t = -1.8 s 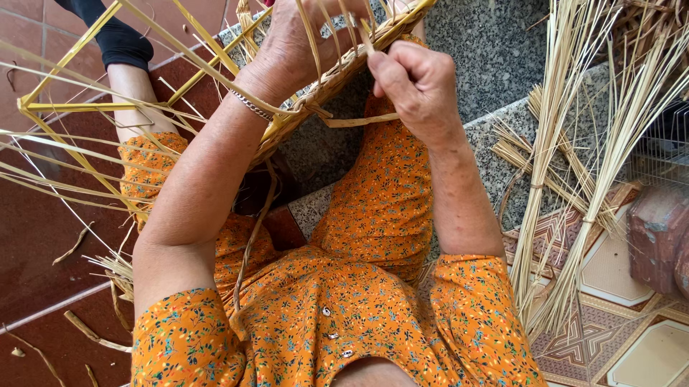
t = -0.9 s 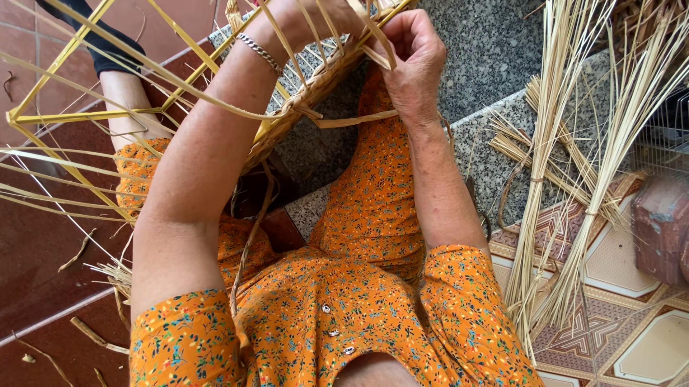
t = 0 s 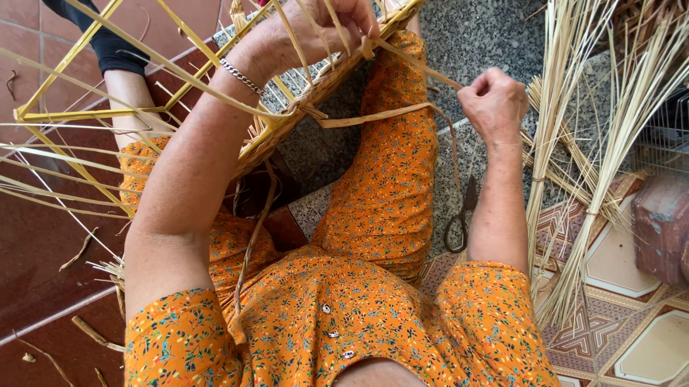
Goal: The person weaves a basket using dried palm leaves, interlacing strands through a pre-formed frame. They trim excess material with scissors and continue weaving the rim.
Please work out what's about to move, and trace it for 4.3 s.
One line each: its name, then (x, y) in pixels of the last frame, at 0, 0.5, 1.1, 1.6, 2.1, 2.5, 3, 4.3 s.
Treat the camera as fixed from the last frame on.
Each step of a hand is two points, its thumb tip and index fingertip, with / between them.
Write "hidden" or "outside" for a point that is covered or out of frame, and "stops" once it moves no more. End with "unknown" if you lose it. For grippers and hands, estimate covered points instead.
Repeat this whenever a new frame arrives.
flat dried palm leaf weaving strip: (418, 65) (437, 61) (431, 91) (392, 59) (383, 44) (371, 46) (390, 24) (427, 62)
left hand: (365, 43)/(375, 38) (379, 23)/(371, 20) (361, 5)/(373, 8) (368, 32)/(371, 6) (346, 4)/outside (371, 30)/(379, 11) (380, 29)/(363, 12) (356, 40)/(378, 26)
right hand: (476, 83)/(474, 90) (387, 37)/(408, 43) (432, 89)/(426, 77) (412, 67)/(415, 91) (417, 23)/(399, 56) (384, 42)/(392, 35) (371, 39)/(387, 36) (472, 75)/(470, 83)

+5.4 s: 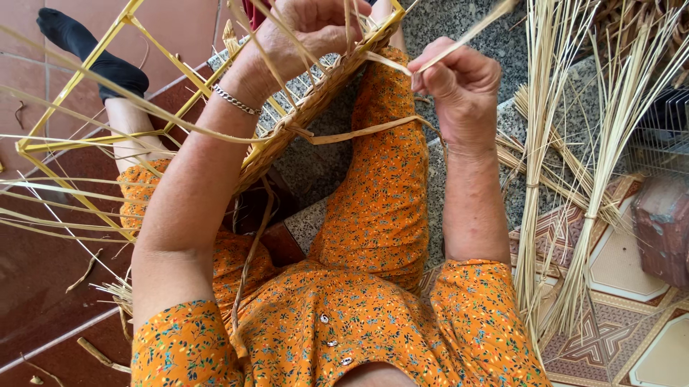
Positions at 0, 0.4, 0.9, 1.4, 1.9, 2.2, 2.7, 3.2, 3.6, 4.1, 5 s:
flat dried palm leaf weaving strip: (431, 63) (392, 73) (372, 57) (349, 31) (340, 23) (343, 22) (383, 49) (405, 57) (418, 52) (415, 104) (374, 40)
left hand: (353, 35)/(363, 14) (352, 42)/(358, 28) (352, 44)/(353, 6) (357, 10)/(353, 17) (366, 35)/(359, 25) (366, 38)/(363, 24) (358, 23)/(365, 26) (369, 47)/(370, 34) (370, 18)/(372, 27) (367, 19)/(383, 7) (359, 8)/(366, 2)
right hand: (423, 73)/(420, 71) (419, 98)/(422, 103) (393, 78)/(399, 97) (390, 37)/(403, 33) (375, 41)/(391, 44) (377, 46)/(383, 39) (411, 53)/(408, 61) (413, 63)/(414, 56) (384, 45)/(407, 51) (415, 86)/(406, 77) (404, 25)/(388, 46)

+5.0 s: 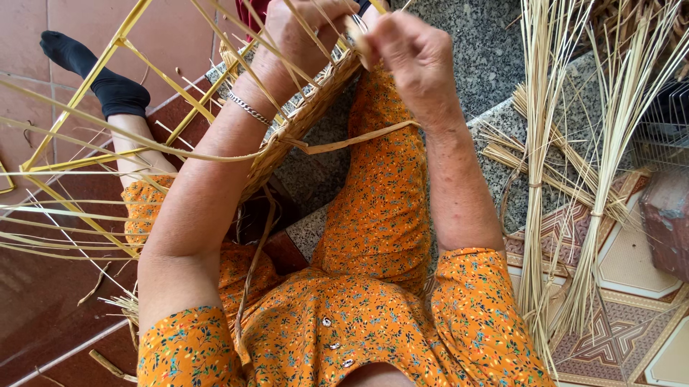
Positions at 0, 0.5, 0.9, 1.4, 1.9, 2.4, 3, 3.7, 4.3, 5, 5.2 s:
flat dried palm leaf weaving strip: (362, 43) (343, 26) (347, 23) (348, 28) (379, 45) (382, 100) (432, 43) (367, 48) (347, 29) (340, 25) (346, 24)
left hand: (346, 12)/(353, 5) (354, 39)/(348, 28) (364, 23)/(363, 20) (356, 17)/(362, 17) (347, 49)/(364, 25) (349, 45)/(349, 39) (342, 52)/(357, 28) (357, 37)/(355, 9) (362, 29)/(358, 22) (366, 26)/(361, 16) (370, 28)/(364, 19)
right hand: (391, 26)/(377, 48) (366, 41)/(378, 39) (363, 43)/(367, 36) (390, 50)/(389, 58) (409, 60)/(413, 40) (364, 65)/(378, 67) (430, 42)/(420, 30) (379, 45)/(383, 74) (374, 42)/(383, 39) (367, 44)/(371, 40) (365, 44)/(369, 40)

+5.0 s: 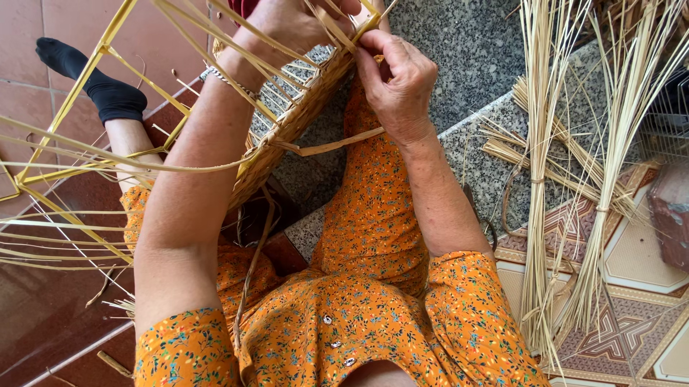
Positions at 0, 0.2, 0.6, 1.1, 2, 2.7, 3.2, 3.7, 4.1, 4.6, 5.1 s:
flat dried palm leaf weaving strip: (332, 26) (338, 24) (336, 27) (334, 26) (394, 57) (359, 18) (351, 16) (344, 15) (339, 14) (333, 15) (343, 20)
left hand: (359, 26)/(354, 15) (362, 28)/(357, 19) (352, 41)/(347, 33) (353, 31)/(349, 34) (350, 31)/(354, 27) (359, 26)/(351, 31) unknown
right hand: (359, 45)/(363, 40) (358, 45)/(361, 41) (357, 44)/(362, 42) (356, 43)/(362, 44) (435, 64)/(433, 56) (382, 14)/(368, 28) (369, 29)/(376, 14) (372, 26)/(376, 18) (368, 26)/(384, 27) (364, 33)/(367, 28) (380, 31)/(379, 41)

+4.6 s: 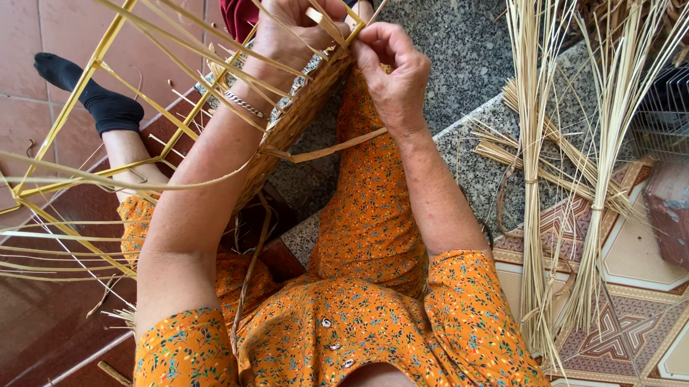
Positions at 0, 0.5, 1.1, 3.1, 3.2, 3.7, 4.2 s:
flat dried palm leaf weaving strip: (325, 24) (335, 29) (380, 60) (336, 24) stops
left hand: (352, 24)/(343, 11) (354, 26)/(350, 23) (360, 22)/(356, 21) outside/(303, 6) outside/(322, 10) (333, 5)/(324, 1) (353, 24)/(343, 17)
right hand: (356, 41)/(359, 35) (371, 38)/(371, 48) (407, 79)/(406, 62) (358, 33)/(367, 26) (358, 35)/(366, 28) (356, 38)/(373, 39) (354, 43)/(357, 40)

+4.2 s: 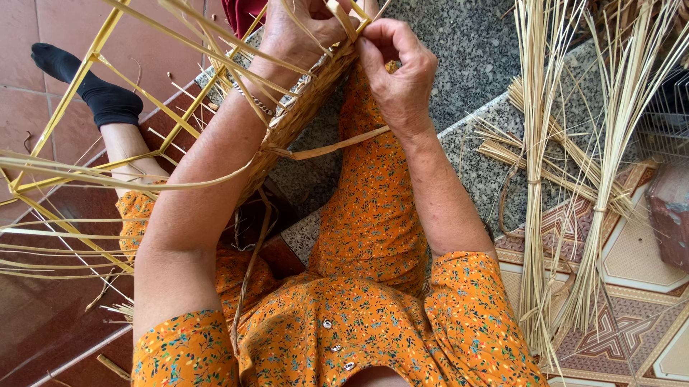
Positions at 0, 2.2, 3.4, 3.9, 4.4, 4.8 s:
flat dried palm leaf weaving strip: (340, 17) hidden (358, 23) (400, 26) (380, 20) (376, 15)
right hand: (360, 38)/(363, 35) (371, 29)/(375, 24) (383, 39)/(383, 43) (432, 18)/(425, 24) outside/(379, 3) outside

